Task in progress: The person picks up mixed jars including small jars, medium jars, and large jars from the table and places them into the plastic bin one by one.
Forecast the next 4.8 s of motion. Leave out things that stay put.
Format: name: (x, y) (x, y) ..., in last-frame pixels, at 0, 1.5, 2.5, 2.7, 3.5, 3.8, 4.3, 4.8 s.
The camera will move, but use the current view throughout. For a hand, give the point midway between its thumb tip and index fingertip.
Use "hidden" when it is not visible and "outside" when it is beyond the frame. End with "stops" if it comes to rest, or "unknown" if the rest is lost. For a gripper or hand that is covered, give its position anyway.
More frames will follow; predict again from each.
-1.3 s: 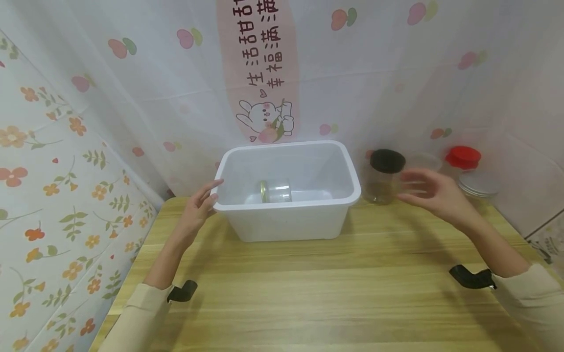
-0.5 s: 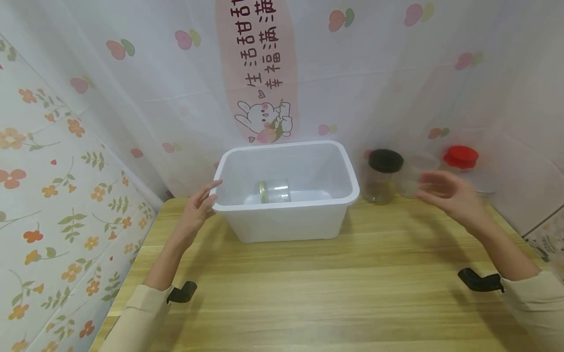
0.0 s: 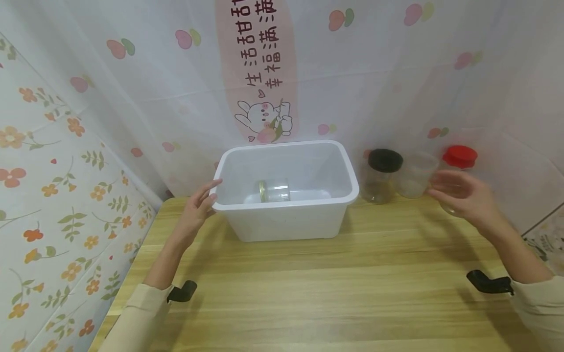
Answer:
clear jar with silver lid: (470, 193) (470, 193) (467, 194) (466, 195) (462, 197) (455, 199) (448, 199) (438, 200)
right hand: (439, 187) (484, 174) (481, 179) unknown

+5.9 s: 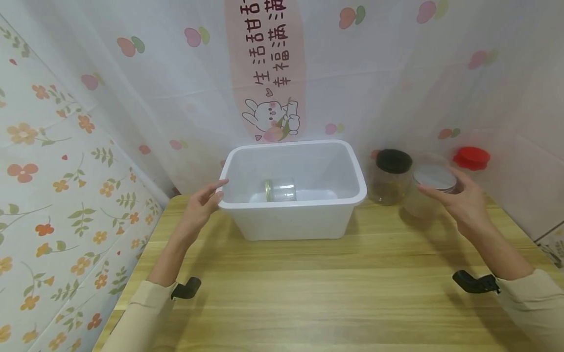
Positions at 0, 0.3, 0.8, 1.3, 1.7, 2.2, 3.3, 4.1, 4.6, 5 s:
clear jar with silver lid: (428, 193) (427, 191) (426, 188) (422, 186) (420, 184) (417, 180) (409, 169) (396, 161) (386, 158) (380, 156)
right hand: (436, 177) (434, 176) (433, 170) (431, 169) (429, 168) (425, 163) (413, 150) (398, 143) (388, 140) (380, 138)

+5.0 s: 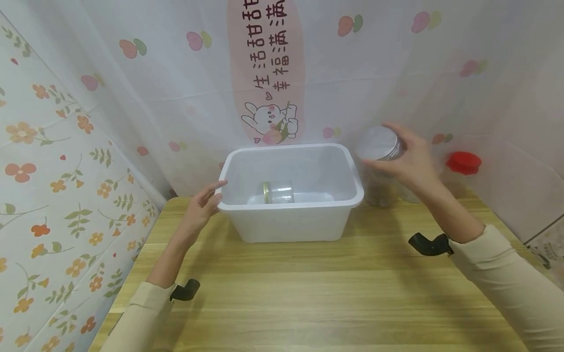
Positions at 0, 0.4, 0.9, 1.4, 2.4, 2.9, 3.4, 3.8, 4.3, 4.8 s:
clear jar with silver lid: (378, 158) (373, 154) (365, 148) (351, 147) (325, 162) (313, 193) stops
right hand: (377, 142) (370, 136) (361, 130) (347, 129) (319, 149) (320, 156) (336, 160) (356, 162) (384, 165) (402, 172)

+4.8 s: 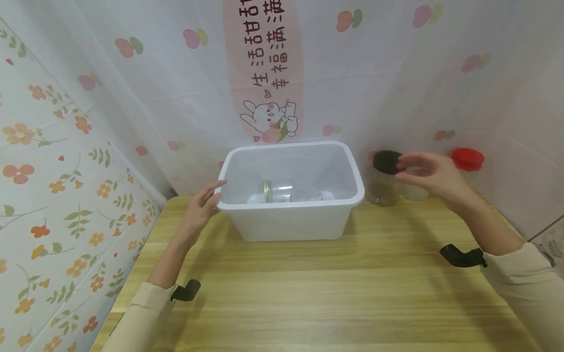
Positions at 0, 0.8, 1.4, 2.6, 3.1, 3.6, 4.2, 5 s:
right hand: (403, 170) (414, 182) (423, 188) (442, 170) (437, 165) (435, 165) (439, 167) (442, 170)

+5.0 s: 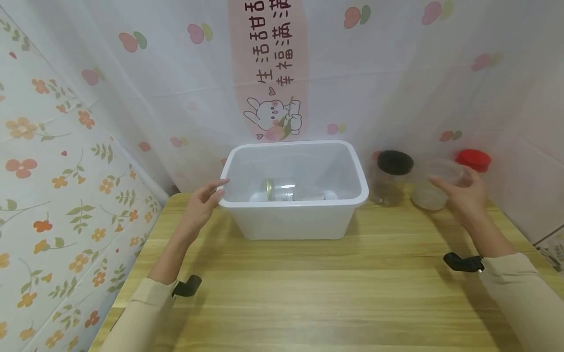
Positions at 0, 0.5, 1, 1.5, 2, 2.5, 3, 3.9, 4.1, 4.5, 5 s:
frosted translucent plastic jar: (437, 184) (444, 182) (446, 184) (439, 193) (434, 196) (428, 198) (420, 200) (410, 190) (409, 187) (404, 182) (399, 175)
right hand: (448, 171) (456, 170) (455, 174) (452, 181) (446, 186) (442, 187) (434, 187) (422, 180) (419, 178) (413, 172) (408, 163)

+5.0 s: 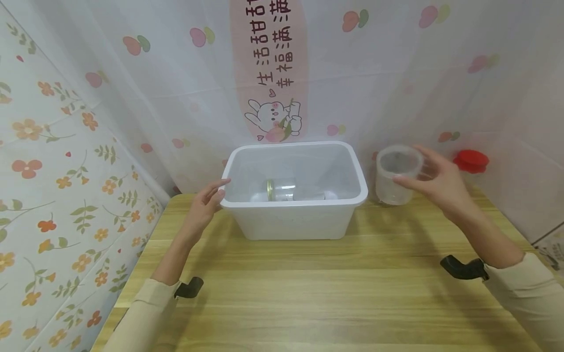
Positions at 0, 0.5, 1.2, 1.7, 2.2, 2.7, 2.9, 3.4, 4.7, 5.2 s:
frosted translucent plastic jar: (397, 175) (391, 168) (385, 161) (380, 157) (377, 146) (369, 142) (366, 141) (349, 143) (327, 187) (327, 187)
right hand: (406, 163) (398, 155) (389, 147) (385, 144) (377, 133) (367, 129) (364, 129) (347, 129) (317, 162) (353, 153)

